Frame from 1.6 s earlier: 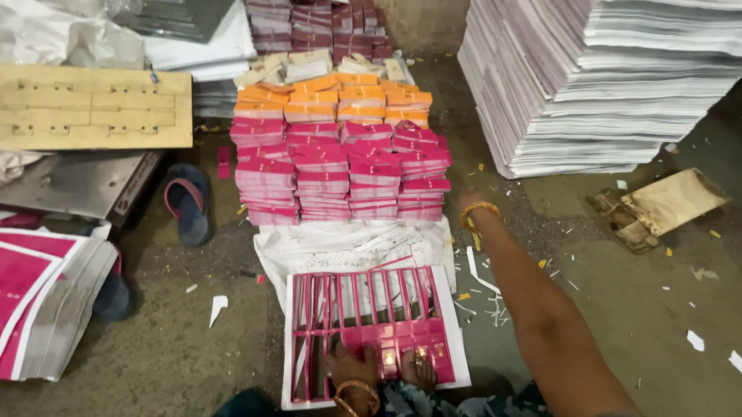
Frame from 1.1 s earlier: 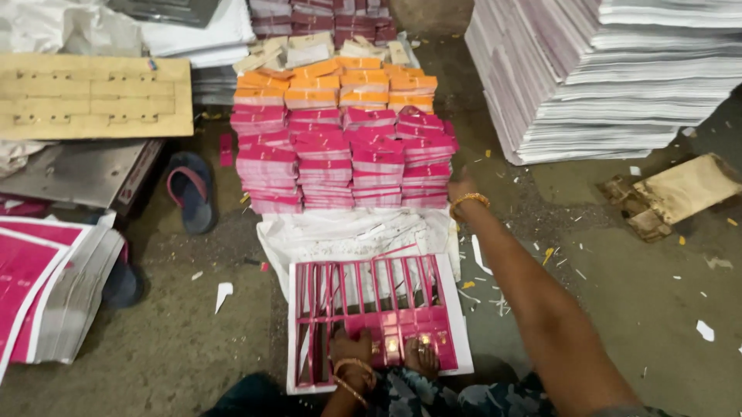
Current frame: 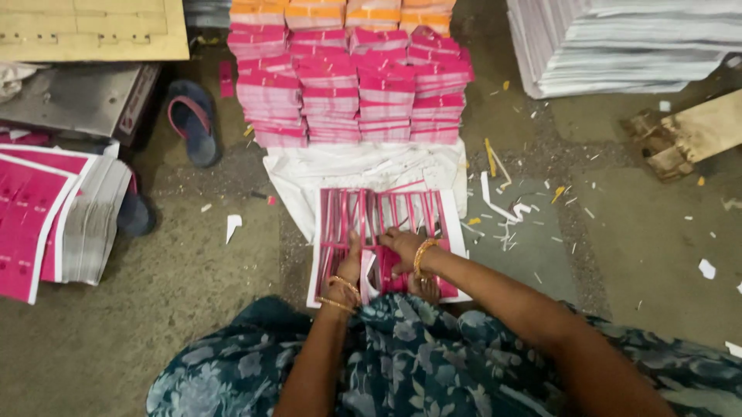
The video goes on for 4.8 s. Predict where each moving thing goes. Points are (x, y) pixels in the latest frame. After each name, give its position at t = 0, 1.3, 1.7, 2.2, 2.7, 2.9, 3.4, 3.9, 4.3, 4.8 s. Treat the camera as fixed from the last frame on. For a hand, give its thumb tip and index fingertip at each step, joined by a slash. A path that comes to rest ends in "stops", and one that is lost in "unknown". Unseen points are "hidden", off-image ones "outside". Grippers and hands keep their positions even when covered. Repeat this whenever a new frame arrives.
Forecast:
bundle of pink tags: (372, 269) (436, 136) (443, 106) (437, 101) (440, 100) (435, 102) (433, 104) (434, 100) (442, 97) (442, 97)
left hand: (352, 233)/(383, 257) (355, 247)/(360, 267) (386, 269)/(370, 262) (389, 276)/(368, 269) (392, 273)/(371, 266) (393, 274)/(363, 265) (391, 271)/(369, 262) (392, 276)/(357, 268) (392, 276)/(357, 268) (387, 274)/(351, 269)
right hand: (398, 277)/(380, 240) (458, 130)/(458, 136) (468, 98)/(466, 108) (462, 87)/(472, 103) (451, 117)/(456, 100) (449, 118)/(457, 98) (453, 110)/(450, 106) (430, 118)/(441, 95) (441, 139)/(453, 133) (457, 155)/(458, 153)

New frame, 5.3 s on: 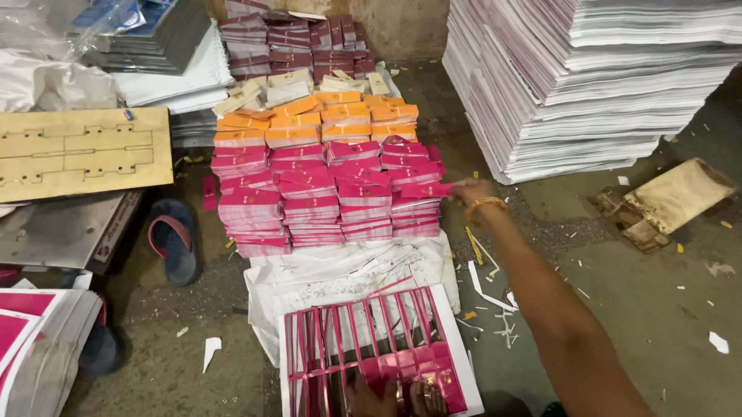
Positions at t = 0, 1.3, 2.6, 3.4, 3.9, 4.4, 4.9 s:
pink die-cut sheet stack with white border: (378, 359) (369, 350) (357, 355) (353, 358) (355, 352) (354, 347) (347, 353)
bundle of pink tags: (370, 371) (369, 363) (352, 368) (353, 372) (356, 371) (362, 382) (424, 218)
left hand: (394, 382)/(363, 367) (375, 370)/(356, 366) (357, 353)/(342, 365) (338, 343)/(353, 366) (335, 338)/(348, 357) (341, 333)/(347, 350) (359, 347)/(332, 357)
right hand: (452, 190)/(452, 189) (388, 374)/(390, 346) (359, 353)/(358, 349) (358, 354)/(354, 329) (359, 346)/(361, 333) (355, 361)/(359, 353) (443, 220)/(442, 218)

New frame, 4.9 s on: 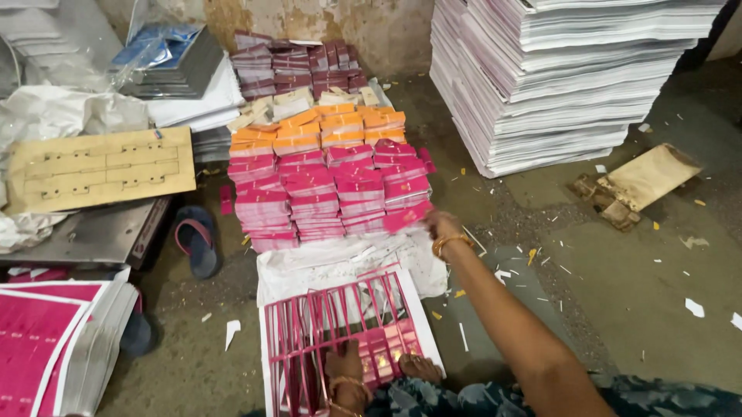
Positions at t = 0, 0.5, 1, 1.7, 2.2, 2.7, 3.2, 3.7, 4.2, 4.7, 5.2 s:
bundle of pink tags: (408, 217) (403, 193) (400, 193) (406, 188) stops
bundle of pink tags: (364, 359) (364, 359) (364, 359) (364, 359) (364, 359) (361, 351) (369, 351) (376, 361) (374, 370) (368, 370) (369, 384)
left hand: (355, 338)/(332, 350) (377, 356)/(343, 358) (373, 354)/(336, 357) (377, 355)/(345, 356) (376, 352)/(343, 351) (375, 356)/(354, 359) (374, 352)/(343, 351) (347, 332)/(365, 357) (345, 331)/(367, 355) (344, 329)/(351, 361) (347, 331)/(363, 356)
right hand: (426, 218)/(425, 215) (421, 184)/(424, 193) (418, 184)/(432, 191) (415, 208)/(424, 203) (393, 270)/(400, 263) (380, 338)/(371, 327) (391, 340)/(379, 332) (384, 362)/(378, 337) (381, 359)/(382, 334) (371, 330)/(376, 319) (366, 363)/(366, 355)

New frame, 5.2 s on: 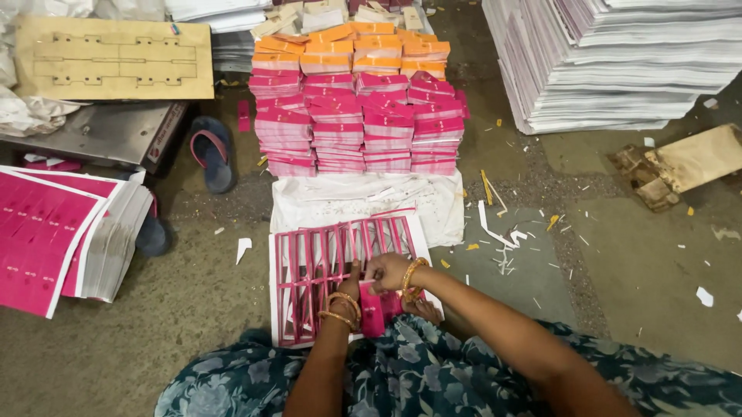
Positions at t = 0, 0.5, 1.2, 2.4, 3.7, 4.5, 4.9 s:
bundle of pink tags: (371, 308) (352, 193) (281, 172) stops
bundle of pink tags: (388, 302) (388, 302) hidden (377, 269) (380, 295) (383, 300) (333, 189)
left hand: (354, 259)/(366, 284) (363, 264)/(362, 283) (391, 283)/(362, 272) (385, 274)/(372, 276) (376, 259)/(373, 282) (364, 256)/(370, 283) (373, 266)/(365, 285)
right hand: (372, 289)/(372, 282) (377, 183)/(376, 186) (305, 176)/(306, 182) (391, 272)/(388, 256) (396, 274)/(392, 268) (381, 285)/(385, 280) (350, 179)/(354, 184)

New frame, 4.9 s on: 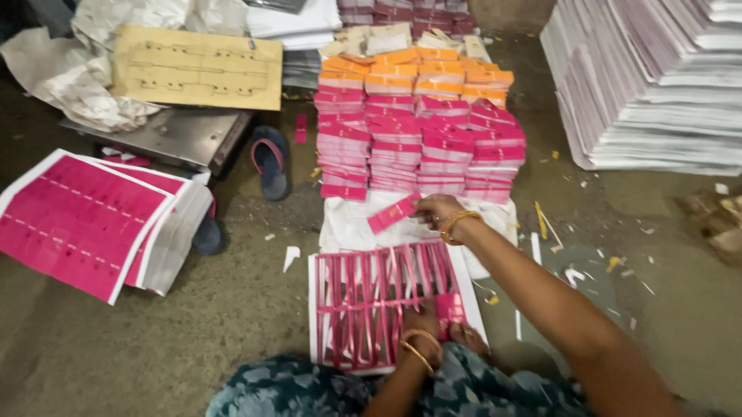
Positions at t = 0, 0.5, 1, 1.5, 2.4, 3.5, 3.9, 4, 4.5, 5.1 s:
pink die-cut sheet stack with white border: (394, 305) (394, 305) (394, 305) (391, 288) (391, 299) (389, 299) (381, 301) stops
bundle of pink tags: (394, 213) (349, 194) stops
bundle of pink tags: (444, 310) (444, 310) (444, 310) (436, 302) (441, 315) (449, 319) (471, 307) (493, 275) (504, 295) (507, 300)
bundle of pink tags: (458, 308) (458, 308) (458, 308) (449, 298) (448, 311) (437, 303) (434, 301) (439, 307) stops
left hand: (427, 294)/(416, 313) (439, 305)/(427, 308) (444, 295)/(436, 301) (442, 290)/(428, 288) (441, 304)/(437, 297) (439, 307)/(440, 302) (434, 300)/(427, 306) (435, 303)/(425, 306) (437, 303)/(420, 311) (436, 290)/(424, 310)
right hand: (413, 205)/(416, 209) (362, 192)/(365, 198) (415, 210)/(424, 210) (446, 263)/(458, 273) (443, 271)/(451, 274) (436, 302)/(433, 289) (469, 289)/(462, 282) (490, 261)/(482, 254) (480, 272)/(479, 259) (450, 288)/(458, 283)

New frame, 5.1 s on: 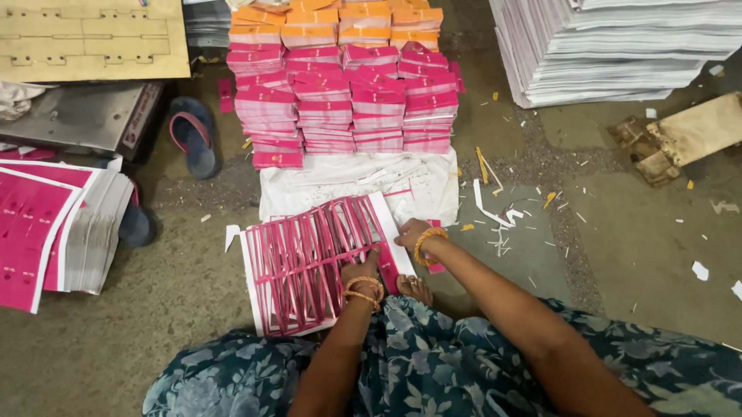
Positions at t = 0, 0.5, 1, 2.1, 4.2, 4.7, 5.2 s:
pink die-cut sheet stack with white border: (326, 265) (333, 259) (322, 248) (320, 255) hidden hidden outside
bundle of pink tags: (435, 247) (435, 247) (435, 247) (435, 247) (418, 258) (387, 249) (330, 270)
bundle of pink tags: (388, 266) (389, 263) (371, 244) (373, 238) (404, 235) (383, 244) (327, 265)
left hand: (379, 246)/(369, 267) (385, 252)/(377, 263) (367, 240)/(365, 228) (362, 230)/(354, 217) unknown
right hand: (395, 242)/(404, 235) (392, 246)/(396, 238) (371, 204)/(371, 213) (361, 223)/(360, 218) (406, 251)/(415, 242) (389, 261)/(396, 245) (345, 265)/(337, 253)

